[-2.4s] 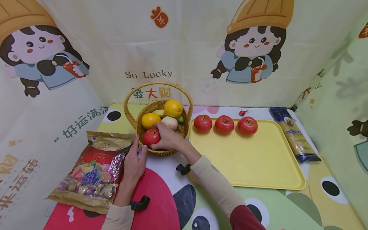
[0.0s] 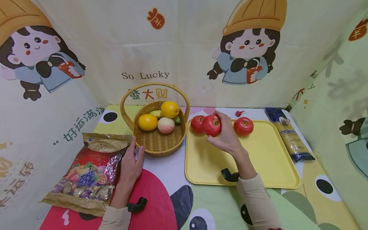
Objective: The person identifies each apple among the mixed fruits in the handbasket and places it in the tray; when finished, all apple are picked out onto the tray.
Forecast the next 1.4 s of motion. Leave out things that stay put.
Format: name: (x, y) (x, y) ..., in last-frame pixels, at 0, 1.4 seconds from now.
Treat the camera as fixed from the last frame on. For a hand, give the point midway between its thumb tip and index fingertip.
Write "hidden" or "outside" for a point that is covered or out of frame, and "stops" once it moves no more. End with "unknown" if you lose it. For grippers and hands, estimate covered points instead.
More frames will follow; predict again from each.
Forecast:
red apple: (212, 125) (264, 121)
right hand: (211, 125) (268, 119)

